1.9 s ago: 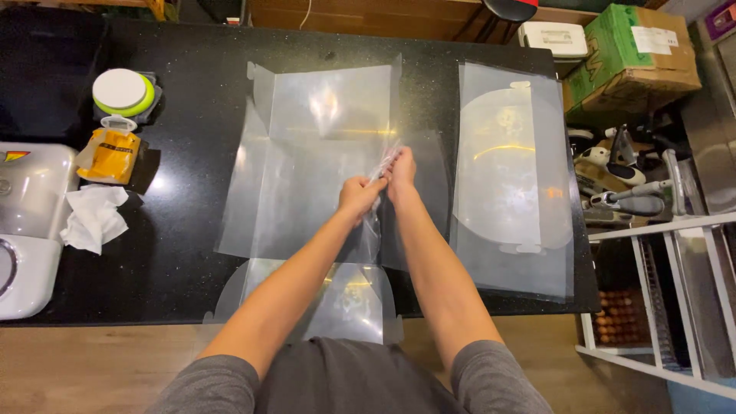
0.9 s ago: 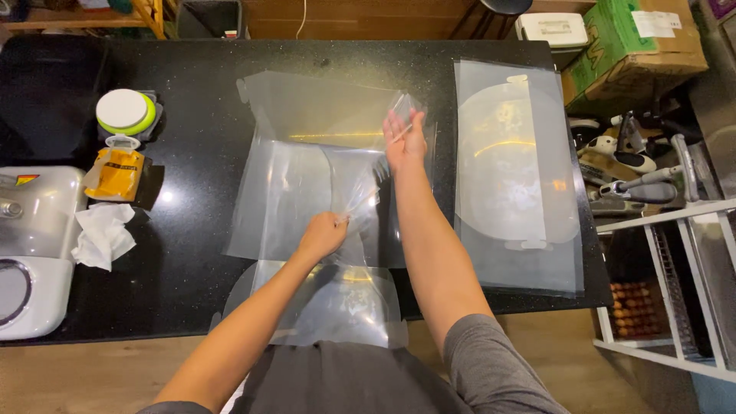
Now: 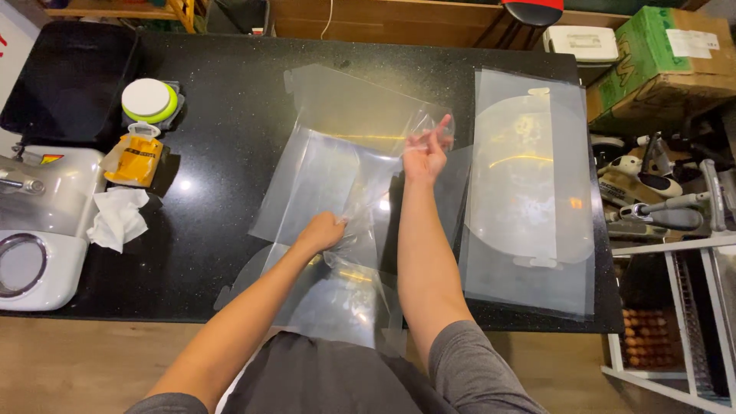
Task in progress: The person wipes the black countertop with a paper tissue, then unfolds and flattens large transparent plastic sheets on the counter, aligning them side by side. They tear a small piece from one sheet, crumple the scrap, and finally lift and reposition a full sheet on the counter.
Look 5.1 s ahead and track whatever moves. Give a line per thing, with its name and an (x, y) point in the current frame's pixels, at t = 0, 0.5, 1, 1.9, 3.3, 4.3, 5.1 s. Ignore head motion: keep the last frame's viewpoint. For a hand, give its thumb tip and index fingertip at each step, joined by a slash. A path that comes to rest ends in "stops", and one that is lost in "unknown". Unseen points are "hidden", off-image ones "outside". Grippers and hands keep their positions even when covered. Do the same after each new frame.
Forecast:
clear plastic box sheet with flaps: (338, 201) (340, 199) (352, 199) (364, 201) (370, 197) (375, 195) (366, 204)
thin clear protective film: (366, 207) (358, 222) (381, 217) (381, 210) (378, 198) (360, 186) (347, 205)
left hand: (347, 219)/(333, 230) (346, 217)/(333, 229) (426, 163)/(423, 146) (432, 153)/(428, 148) (345, 213)/(352, 204) (336, 212)/(342, 201) (306, 163)/(314, 164)
right hand: (438, 132)/(452, 138) (461, 139)/(455, 139) (447, 151)/(446, 141) (394, 175)/(391, 169) (344, 91)/(347, 87) (345, 78)/(347, 78) (329, 157)/(342, 160)

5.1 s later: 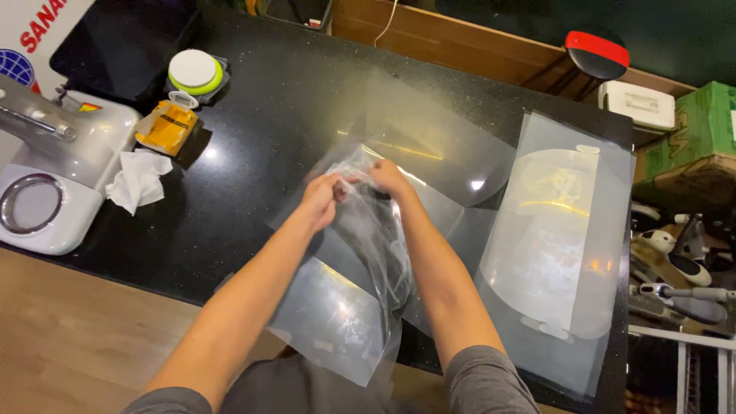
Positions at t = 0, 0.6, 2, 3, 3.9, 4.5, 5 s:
clear plastic box sheet with flaps: (391, 230) (393, 228) (388, 219) (388, 219) (388, 218) (391, 209) (386, 203)
thin clear protective film: (370, 224) (361, 224) (350, 205) (348, 200) (323, 205) (312, 245) (286, 259)
left hand: (340, 177)/(348, 178) (360, 196)/(362, 204) (337, 201)/(342, 203) (337, 194)/(340, 195) (308, 175)/(307, 166) (303, 238)/(280, 231) (240, 233)/(229, 213)
right hand: (363, 173)/(375, 178) (350, 140)/(349, 140) (377, 116)/(369, 117) (377, 112)/(368, 115) (331, 167)/(343, 161) (308, 141)/(342, 154) (312, 185)/(333, 166)

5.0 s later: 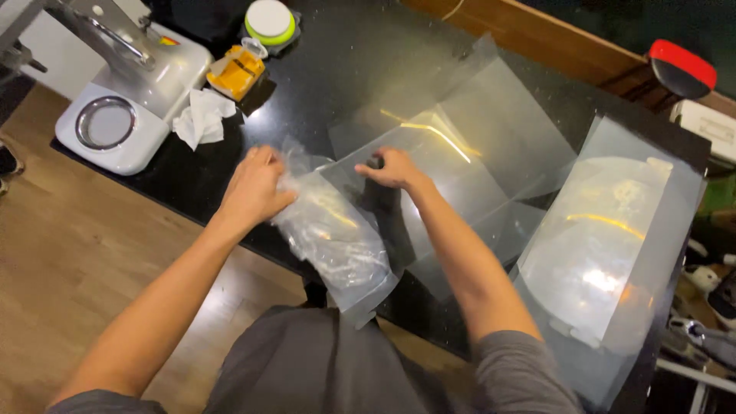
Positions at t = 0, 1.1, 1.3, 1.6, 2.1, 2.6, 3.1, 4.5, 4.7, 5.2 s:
clear plastic box sheet with flaps: (428, 195) (416, 201) (425, 197) (420, 197) (424, 201) (422, 199) (419, 202) (421, 199) (421, 202) (415, 206)
thin clear protective film: (328, 230) (364, 281) (377, 278) (388, 265) (381, 267) (377, 269) (377, 268) (361, 259) (357, 256) (323, 205)
left hand: (291, 196)/(284, 176) (372, 276)/(380, 263) (396, 281)/(401, 250) (399, 249)/(397, 244) (399, 256)/(393, 251) (395, 255)/(388, 255) (393, 245)/(391, 248) (378, 277)/(378, 269) (374, 261)/(376, 261) (330, 190)/(332, 193)
right hand: (359, 166)/(379, 152) (381, 269)/(400, 286) (396, 245)/(402, 269) (403, 283)/(414, 291) (392, 282)/(413, 295) (396, 279)/(413, 297) (401, 318)/(412, 322) (403, 303)/(417, 306) (400, 280)/(411, 292) (338, 277)/(352, 241)

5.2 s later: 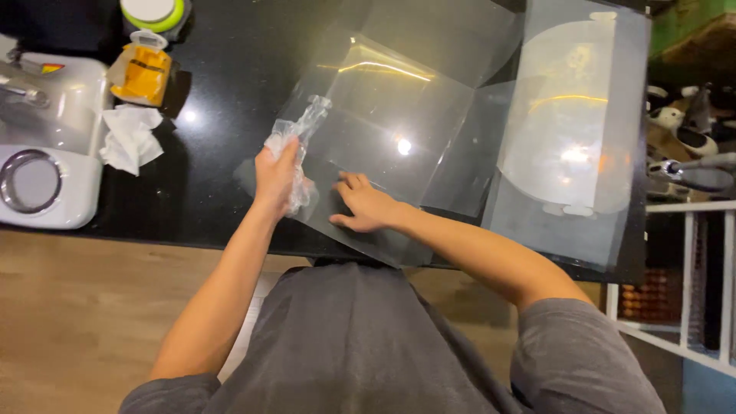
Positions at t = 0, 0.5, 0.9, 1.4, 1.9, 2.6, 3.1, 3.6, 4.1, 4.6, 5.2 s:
clear plastic box sheet with flaps: (385, 124) (382, 119) (379, 120) (378, 123) (382, 117) (377, 114) (375, 108) (373, 117) stops
thin clear protective film: (293, 155) (191, 188) (205, 161) (229, 178) (213, 195) (225, 200) (220, 200) (181, 193) hidden hidden hidden
left hand: (294, 137)/(298, 140) (240, 204)/(210, 175) (239, 155)/(233, 144) (236, 162)/(241, 163) (214, 173)/(214, 169) (222, 182)/(219, 178) (214, 184)/(212, 179) (157, 184)/(179, 174) (221, 157)/(219, 129) (272, 155)/(252, 111) (204, 108)/(207, 100)
right hand: (335, 222)/(336, 184) (297, 210)/(285, 181) (252, 188)/(259, 186) (261, 168)/(262, 175) (247, 197)/(251, 177) (236, 177)/(236, 182) (236, 168)/(238, 173) (196, 197)/(194, 192) (237, 133)/(218, 156) (277, 115)/(265, 133) (229, 110)/(205, 116)

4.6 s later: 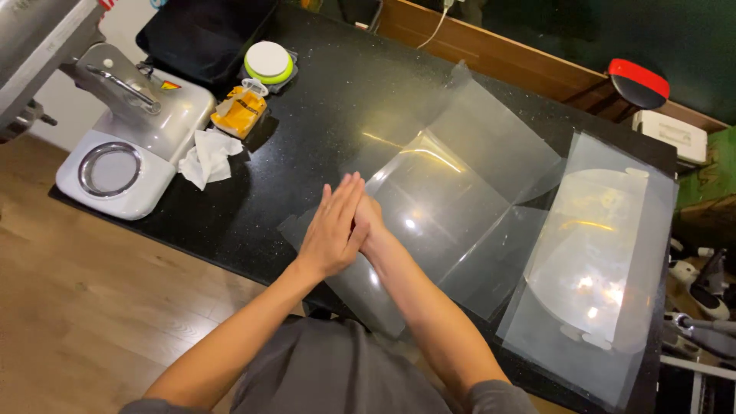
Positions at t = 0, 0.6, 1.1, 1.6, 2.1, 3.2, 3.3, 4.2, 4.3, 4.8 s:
clear plastic box sheet with flaps: (428, 209) (428, 209) (428, 209) (428, 209) (425, 207) (431, 224) (430, 224) (430, 218) stops
left hand: (366, 219)/(358, 180) (312, 165)/(312, 157) (279, 191)/(274, 178) (288, 211)/(285, 197) (311, 206)/(311, 207) (321, 275)/(332, 260) (327, 266)/(338, 253) (374, 219)/(365, 212) (372, 219)/(365, 210) (369, 218)/(360, 208)
right hand: (355, 180)/(340, 191) (326, 169)/(303, 168) outside (371, 41)/(376, 46) (298, 240)/(317, 201) (361, 236)/(369, 267) (363, 234)/(376, 250) (384, 204)/(368, 209) (383, 201)/(367, 207) (380, 199)/(365, 204)

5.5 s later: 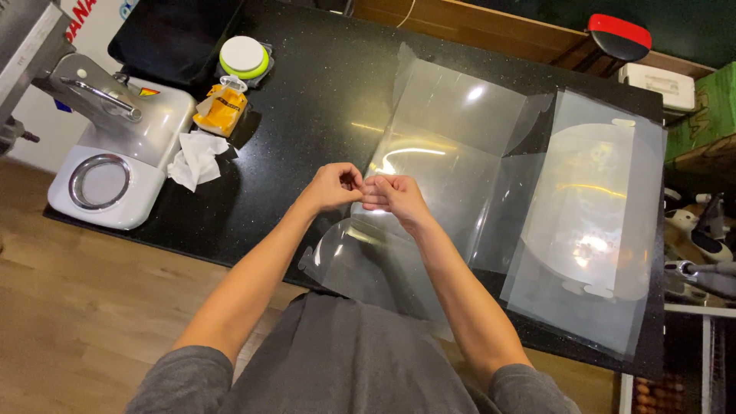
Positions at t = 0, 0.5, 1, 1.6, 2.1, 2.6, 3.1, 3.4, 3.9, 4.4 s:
clear plastic box sheet with flaps: (428, 190) (432, 199) (427, 209) (466, 154) (445, 129) (443, 132) (420, 107) (436, 116) (433, 117) (432, 105)
second thin clear protective film: hidden (381, 200) (368, 157) (399, 92) (392, 103) (393, 94) (340, 90) (347, 61) (354, 64) (385, 73)
left hand: (364, 193)/(358, 186) (368, 191)/(359, 186) (342, 177)/(334, 172) (384, 171)/(378, 163) (439, 166)/(430, 153) (454, 201)/(446, 171) (466, 91)/(449, 87) (461, 49)/(451, 48) (479, 39)/outside (449, 67)/(433, 84)
right hand: (378, 177)/(365, 183) (373, 173)/(365, 183) (421, 147)/(408, 156) (529, 70)/(512, 88) (549, 26)/(530, 42) (551, 14)/(540, 27) (606, 41)/(559, 11) outside outside outside

